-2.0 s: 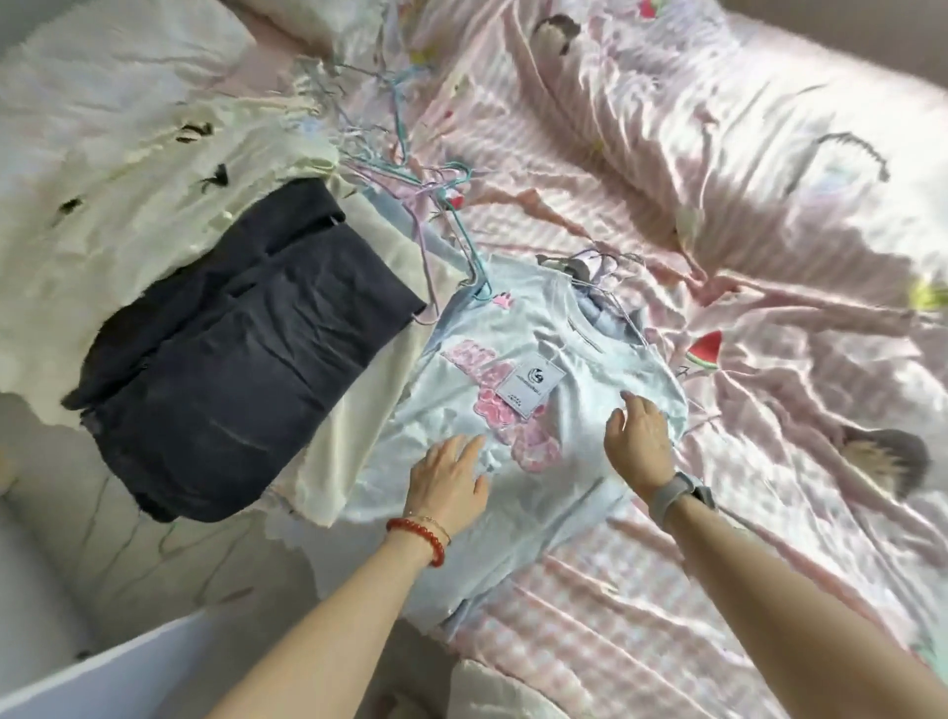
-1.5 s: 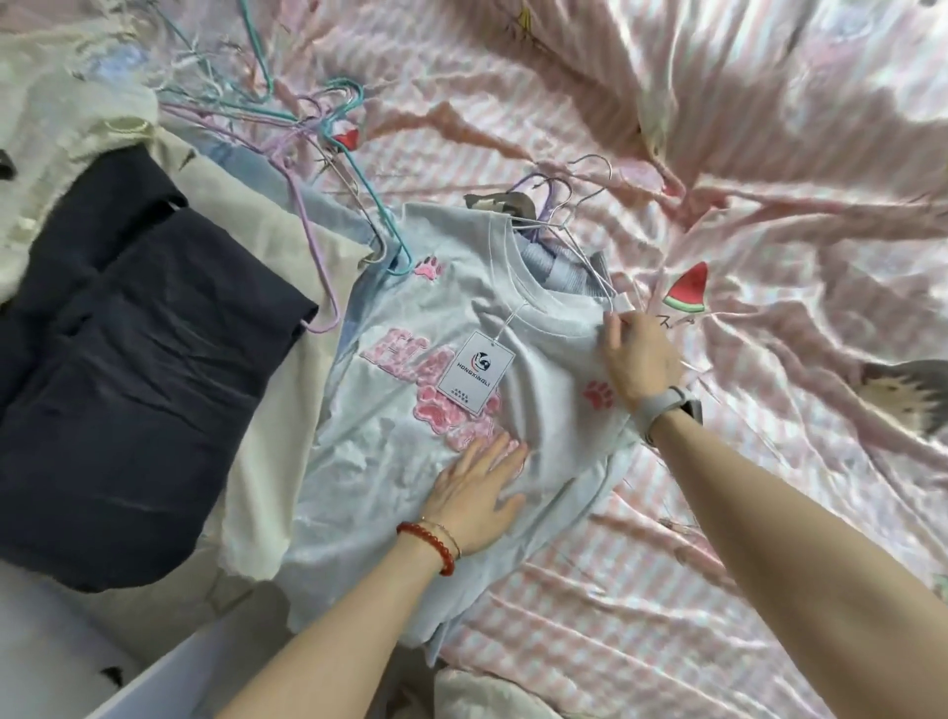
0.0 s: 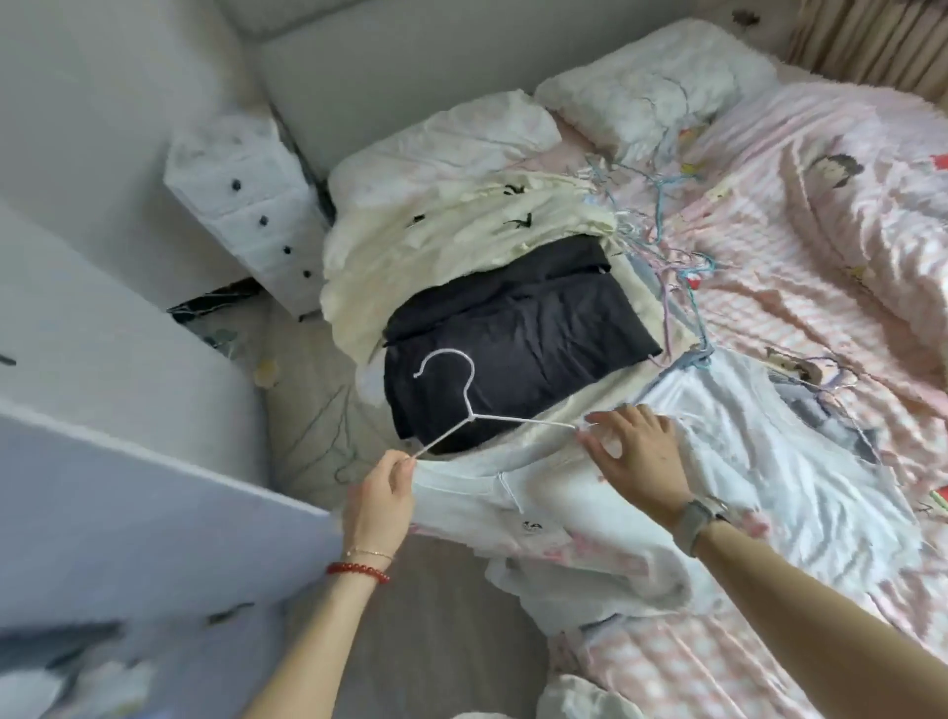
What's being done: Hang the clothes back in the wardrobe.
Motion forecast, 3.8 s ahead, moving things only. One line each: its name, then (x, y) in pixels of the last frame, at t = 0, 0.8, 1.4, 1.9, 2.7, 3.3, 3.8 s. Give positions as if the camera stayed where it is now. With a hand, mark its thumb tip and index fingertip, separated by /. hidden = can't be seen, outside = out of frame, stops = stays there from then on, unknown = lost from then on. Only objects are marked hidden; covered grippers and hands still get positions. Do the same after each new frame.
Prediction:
white T-shirt with pink paw prints on hanger: (548, 519) outside outside outside outside stops
left hand: (404, 459)/(413, 472) outside unknown
right hand: (582, 431)/(588, 420) outside outside unknown

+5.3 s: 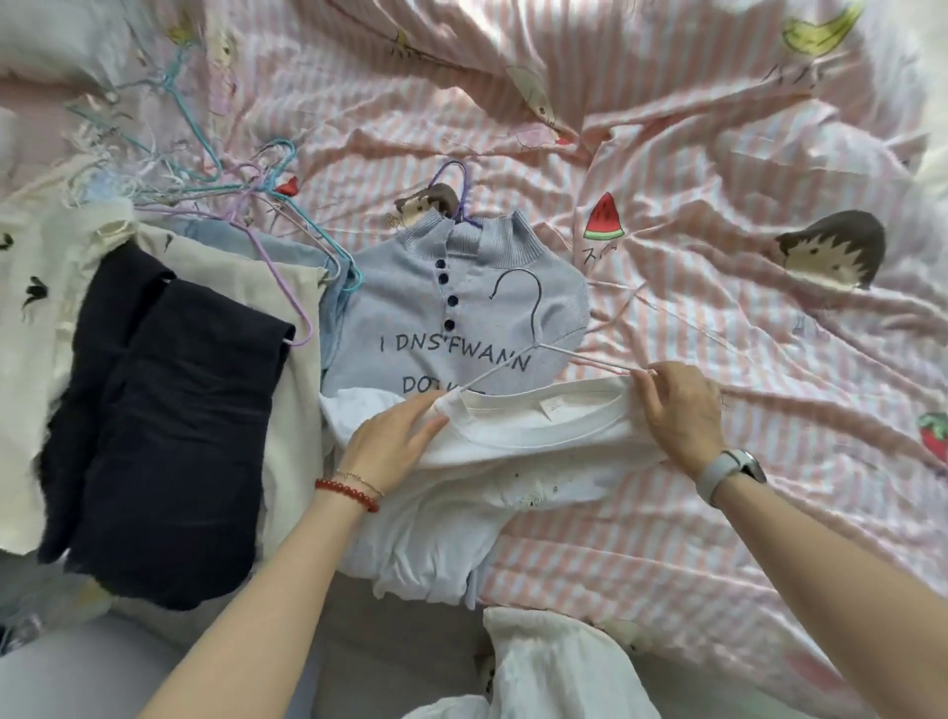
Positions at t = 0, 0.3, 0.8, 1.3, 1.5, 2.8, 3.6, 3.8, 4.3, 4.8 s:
white embellished top on hanger: (489, 474) (408, 537) outside outside hidden hidden hidden hidden hidden hidden
gray lettered sweater on purple hanger: (452, 334) (452, 334) (452, 334) (452, 334) (452, 334) (452, 334) (452, 334) (452, 334) (452, 334) (413, 382)
left hand: (442, 413)/(444, 389) (277, 535)/(285, 565) outside outside outside unknown
right hand: (640, 374)/(646, 379) (485, 392)/(500, 383) outside outside outside unknown

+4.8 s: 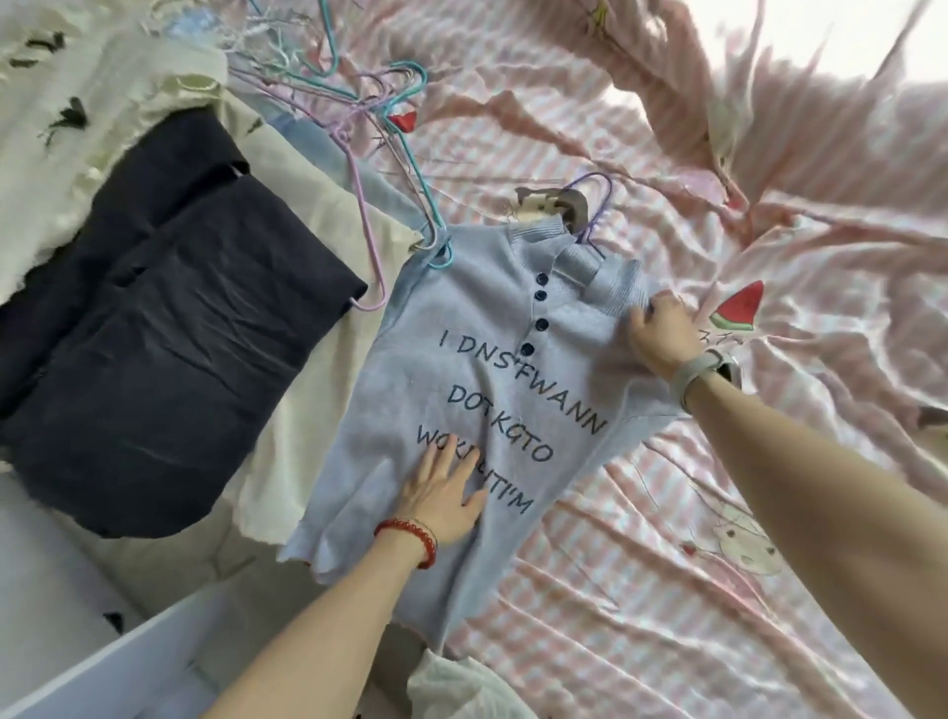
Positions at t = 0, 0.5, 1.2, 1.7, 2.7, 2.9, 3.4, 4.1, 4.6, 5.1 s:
gray lettered sweater on purple hanger: (489, 415) (496, 467) (375, 609) outside hidden hidden hidden hidden hidden hidden
left hand: (482, 487)/(474, 443) (517, 348)/(523, 283) (230, 574)/(214, 617) outside unknown
right hand: (638, 308)/(647, 314) (676, 444)/(689, 485) (426, 443)/(452, 390) outside unknown

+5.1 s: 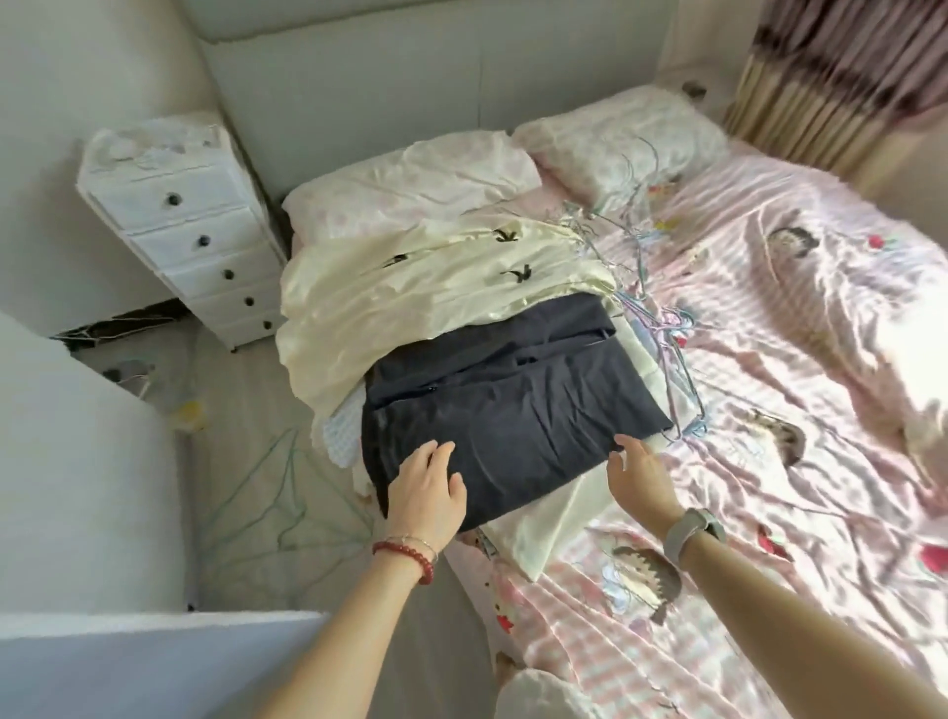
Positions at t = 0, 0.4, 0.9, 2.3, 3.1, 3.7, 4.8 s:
black trousers on pink hanger: (504, 400) (514, 391) (523, 388) (540, 396) outside hidden hidden
left hand: (455, 468)/(447, 436) (523, 419)/(520, 385) (527, 405)/(521, 388) (514, 262)/(498, 265) outside unknown
right hand: (614, 457)/(618, 438) (659, 401)/(662, 407) (681, 403)/(666, 417) (675, 330)/(670, 334) (271, 659)/(309, 609) unknown

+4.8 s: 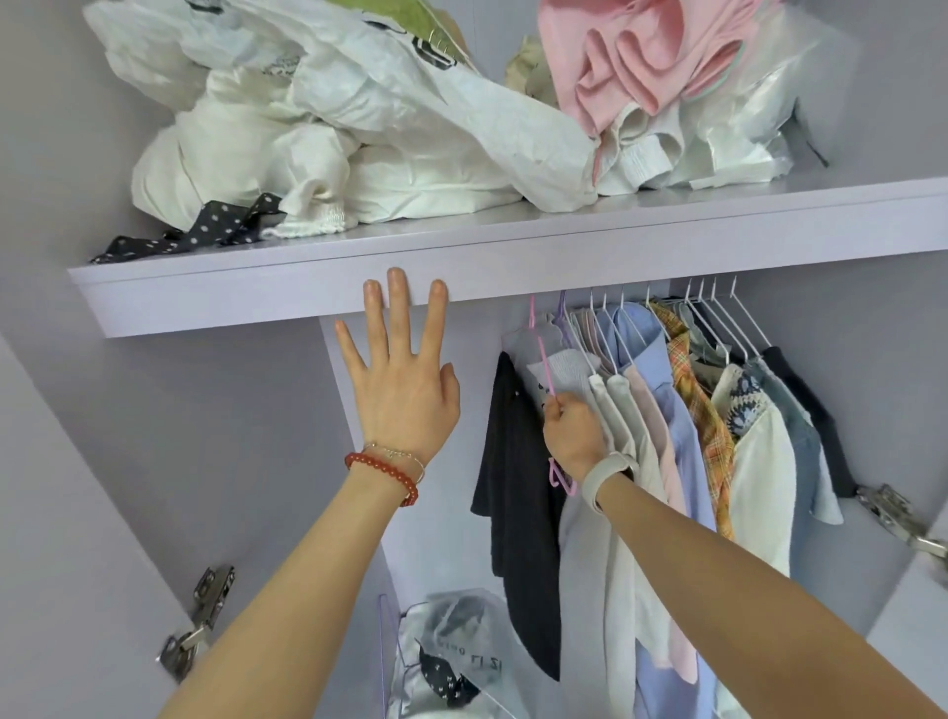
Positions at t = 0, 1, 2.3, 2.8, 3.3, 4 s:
black trousers on pink hanger: (521, 504) (544, 568) stops
left hand: (439, 364)/(433, 280) outside unknown

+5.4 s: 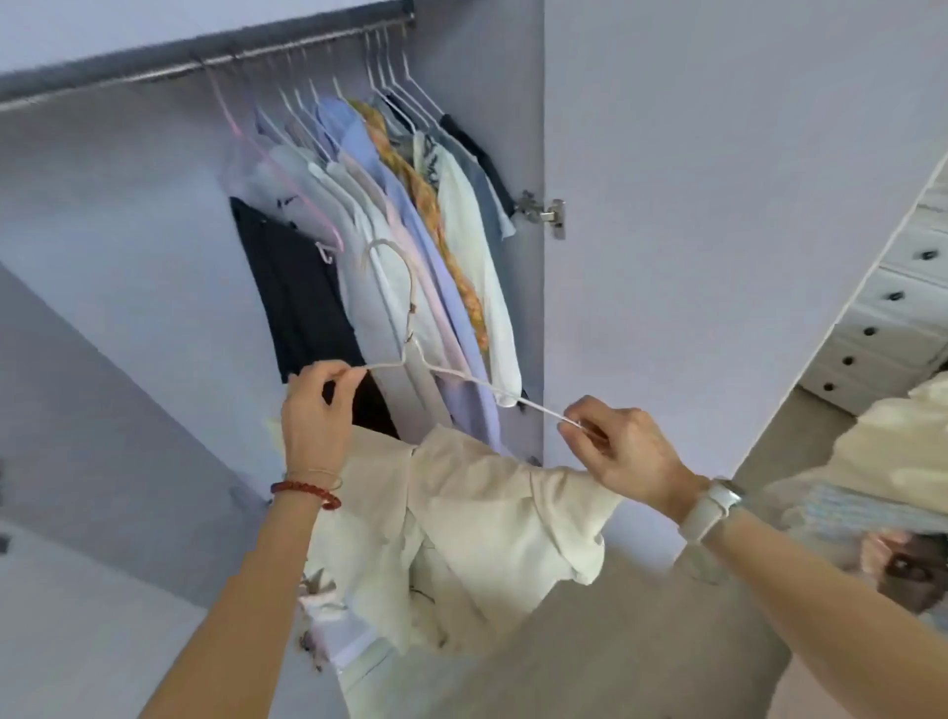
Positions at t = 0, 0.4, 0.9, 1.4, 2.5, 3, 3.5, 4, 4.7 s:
beige trousers on hanger: (444, 534) (335, 451) (284, 310) (294, 330) hidden hidden hidden hidden hidden
left hand: (355, 369)/(355, 372) (151, 318)/(110, 291) (116, 130)/(41, 25) (118, 146)/(42, 40) (806, 517)/(824, 485) outside outside outside outside
right hand: (566, 418)/(570, 427) (338, 313)/(330, 320) (250, 172)/(246, 180) (257, 209)/(259, 210) (946, 618)/outside outside outside outside unknown

